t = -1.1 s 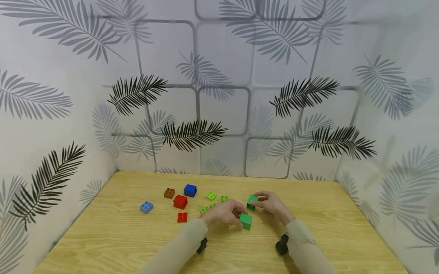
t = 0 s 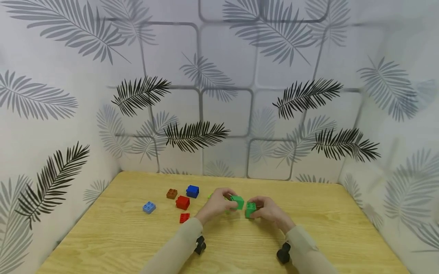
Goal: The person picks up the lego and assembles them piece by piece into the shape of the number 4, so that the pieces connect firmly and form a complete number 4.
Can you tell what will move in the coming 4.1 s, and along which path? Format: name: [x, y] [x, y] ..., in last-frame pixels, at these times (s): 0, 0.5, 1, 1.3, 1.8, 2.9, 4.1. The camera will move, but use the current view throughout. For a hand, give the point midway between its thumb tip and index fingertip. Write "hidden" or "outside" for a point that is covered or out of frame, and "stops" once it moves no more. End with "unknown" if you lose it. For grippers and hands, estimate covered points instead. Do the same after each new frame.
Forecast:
green square lego brick: [250, 209] [247, 211] [245, 213] stops
green square lego brick: [237, 202] [238, 199] [242, 201] [243, 202] [245, 205] stops
left hand: [237, 197] [240, 194] [243, 194] [245, 195] [247, 198] [241, 200] [230, 199]

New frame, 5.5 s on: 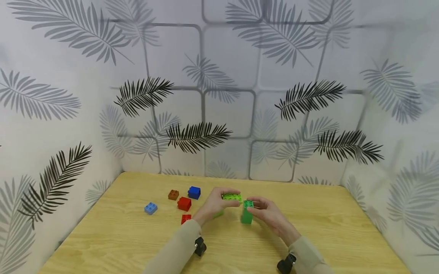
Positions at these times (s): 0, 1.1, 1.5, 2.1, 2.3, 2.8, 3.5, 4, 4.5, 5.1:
long lime green lego plate: [232, 198] [243, 201] stops
left hand: [241, 192] [248, 194] [248, 195] [249, 196] [250, 196] [249, 196] [229, 199] [220, 202] [219, 208] [217, 208]

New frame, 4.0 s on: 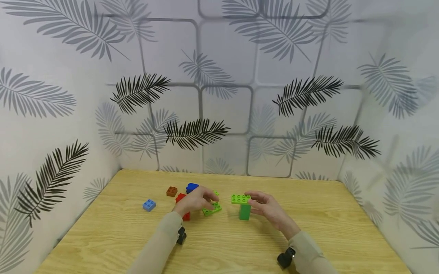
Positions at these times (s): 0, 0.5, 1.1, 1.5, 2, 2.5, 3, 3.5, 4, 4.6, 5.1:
long lime green lego plate: [212, 209] [212, 209] [213, 209] [215, 198] [219, 191] [225, 192] [230, 194] [231, 195] stops
left hand: [218, 199] [217, 205] [215, 205] [220, 192] [226, 186] [234, 188] [239, 190] [240, 190] [240, 189] [239, 189] [235, 189]

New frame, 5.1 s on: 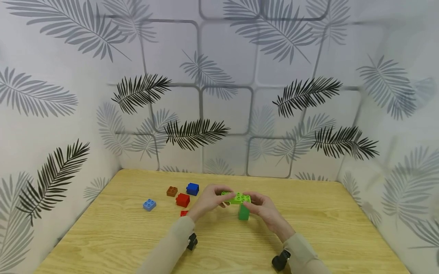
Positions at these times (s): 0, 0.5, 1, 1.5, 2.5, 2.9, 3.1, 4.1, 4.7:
flat red square lego plate: [184, 214] [184, 214] [184, 214] [184, 214] [185, 216] [186, 214] [186, 211] [203, 197] [216, 198]
left hand: [235, 189] [220, 183] [206, 190] [197, 198] [191, 214] [193, 209] [194, 207] [211, 192] [222, 192]

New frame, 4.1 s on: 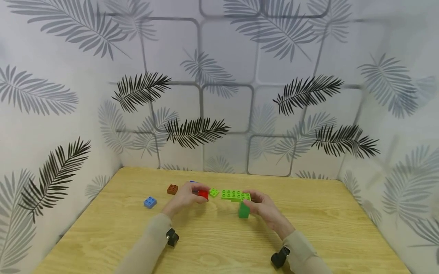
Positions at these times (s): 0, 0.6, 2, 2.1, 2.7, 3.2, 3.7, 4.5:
flat red square lego plate: [203, 195] [216, 196] [227, 202] stops
left hand: [211, 190] [222, 190] [233, 190] [232, 188] [231, 186] [223, 181] [218, 188] [215, 198]

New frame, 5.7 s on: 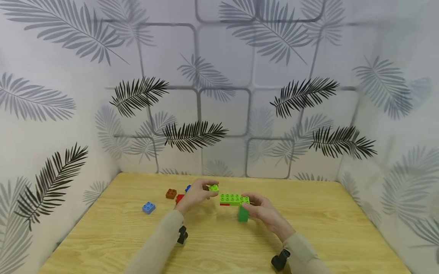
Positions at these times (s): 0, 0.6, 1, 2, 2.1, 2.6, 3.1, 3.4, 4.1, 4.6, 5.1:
small lime green square lego plate: [213, 188] [221, 185] [229, 187] [244, 197] stops
left hand: [221, 184] [225, 180] [233, 182] [246, 193] [246, 194] [246, 197] [245, 196] [244, 196] [244, 196] [240, 195] [222, 185]

